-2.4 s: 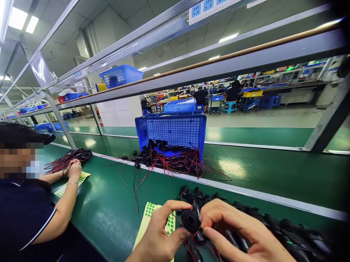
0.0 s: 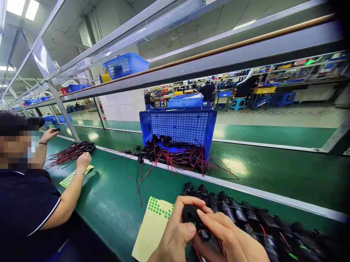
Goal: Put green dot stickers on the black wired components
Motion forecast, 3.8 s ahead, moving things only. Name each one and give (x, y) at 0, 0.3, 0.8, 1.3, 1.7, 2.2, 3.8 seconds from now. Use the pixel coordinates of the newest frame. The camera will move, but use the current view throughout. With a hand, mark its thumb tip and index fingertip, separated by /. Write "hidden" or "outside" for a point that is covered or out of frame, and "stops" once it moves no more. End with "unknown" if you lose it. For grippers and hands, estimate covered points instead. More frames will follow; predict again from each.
black round wired component: (191, 216) (190, 218) (190, 214) (190, 214) (190, 214) (193, 221) (200, 200)
left hand: (195, 227)/(202, 207) (193, 226)/(202, 213) (195, 227)/(202, 210) (197, 228)/(204, 211) (192, 222)/(202, 211) (192, 235)/(195, 208) (179, 258)/(178, 239)

